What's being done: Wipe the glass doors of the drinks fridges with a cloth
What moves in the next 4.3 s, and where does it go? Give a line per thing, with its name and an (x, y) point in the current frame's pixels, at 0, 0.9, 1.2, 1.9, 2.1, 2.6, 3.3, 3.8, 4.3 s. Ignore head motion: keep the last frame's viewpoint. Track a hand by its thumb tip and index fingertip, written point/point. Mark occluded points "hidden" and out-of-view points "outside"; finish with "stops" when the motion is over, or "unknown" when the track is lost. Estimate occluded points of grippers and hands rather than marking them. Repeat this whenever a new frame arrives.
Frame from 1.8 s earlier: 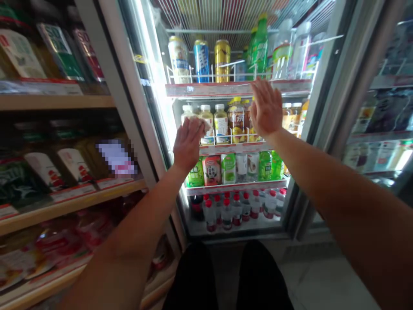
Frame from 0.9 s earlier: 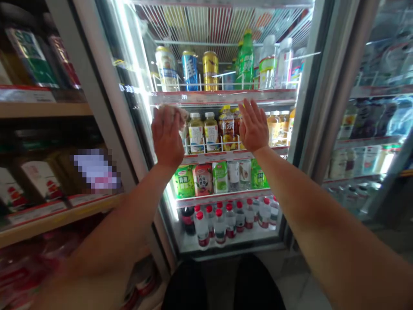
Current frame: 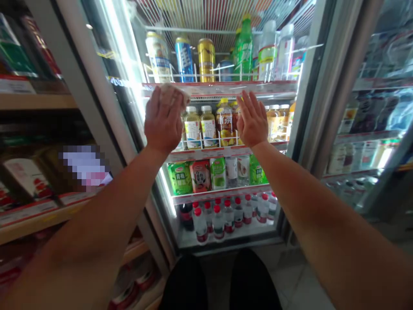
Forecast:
beige cleaning cloth: (172, 97) (156, 82) (183, 98) (190, 66) (215, 88) (218, 85) (242, 57) (218, 35) (218, 52)
left hand: (184, 119)/(183, 99) (171, 104)/(165, 82) (187, 113)/(193, 97) (202, 90)/(200, 62) (220, 106)/(229, 88) (224, 107)/(238, 85) (243, 86)/(257, 59) (225, 58)/(233, 33) (221, 76)/(237, 55)
right hand: (241, 118)/(235, 94) (241, 118)/(235, 95) (241, 119)/(235, 97) (241, 119)/(235, 95) (241, 118)/(235, 96) (251, 117)/(241, 98) (276, 116)/(277, 96) (276, 117)/(277, 96) (265, 53)/(268, 28)

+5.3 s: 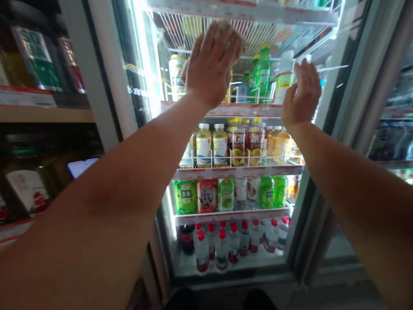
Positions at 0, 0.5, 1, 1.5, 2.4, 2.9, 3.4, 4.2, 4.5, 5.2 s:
beige cleaning cloth: (221, 41) (226, 56) (178, 28) (175, 46) (175, 50) (240, 40) (224, 9) (205, 16) (184, 9) (222, 59)
left hand: (231, 60)/(235, 34) (228, 77)/(241, 51) (187, 52)/(189, 21) (186, 71)/(191, 45) (185, 80)/(186, 50) (242, 62)/(262, 42) (215, 29)/outside (203, 41)/(214, 13) (195, 39)/(198, 2) (221, 77)/(236, 62)
right hand: (294, 88)/(295, 65) (273, 74)/(281, 48) (277, 80)/(279, 54) (274, 74)/(280, 45) (267, 82)/(263, 55) (278, 71)/(279, 40) (280, 71)/(281, 40) (281, 74)/(281, 42) (281, 76)/(281, 44) (282, 76)/(281, 48)

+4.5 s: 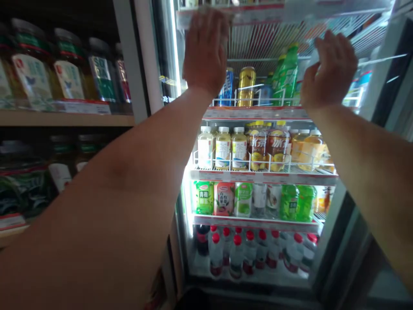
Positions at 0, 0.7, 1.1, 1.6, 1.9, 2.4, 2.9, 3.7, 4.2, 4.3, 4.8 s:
beige cleaning cloth: (213, 22) (246, 64) (203, 29) (182, 38) (176, 36) (226, 30) (234, 37) (304, 32) (287, 42) (286, 43) (301, 31)
left hand: (221, 48)/(225, 15) (244, 81)/(261, 65) (208, 54)/(202, 20) (193, 67)/(197, 31) (185, 60)/(185, 30) (233, 63)/(239, 21) (237, 64)/(243, 30) (305, 58)/(322, 20) (305, 59)/(323, 20) (309, 60)/(326, 24) (300, 46)/(315, 15)
right hand: (312, 75)/(313, 41) (313, 75)/(312, 45) (295, 56)/(303, 18) (270, 64)/(274, 28) (269, 62)/(272, 30) (271, 67)/(272, 34) (333, 71)/(350, 32) (335, 71)/(344, 36) (337, 68)/(347, 34) (331, 75)/(341, 39) (358, 73)/(376, 43)

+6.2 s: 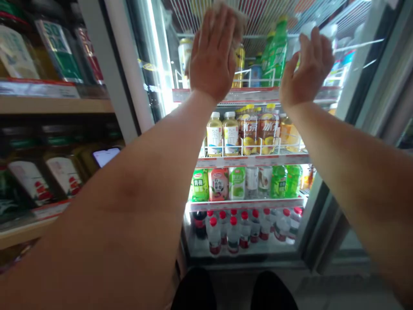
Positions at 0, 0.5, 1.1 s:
beige cleaning cloth: (226, 24) (231, 24) (303, 40)
left hand: (228, 55)/(234, 16) (208, 22)/outside (206, 55)/(192, 18)
right hand: (296, 58)/(299, 34) (215, 64)/(209, 34) (291, 73)/(284, 64)

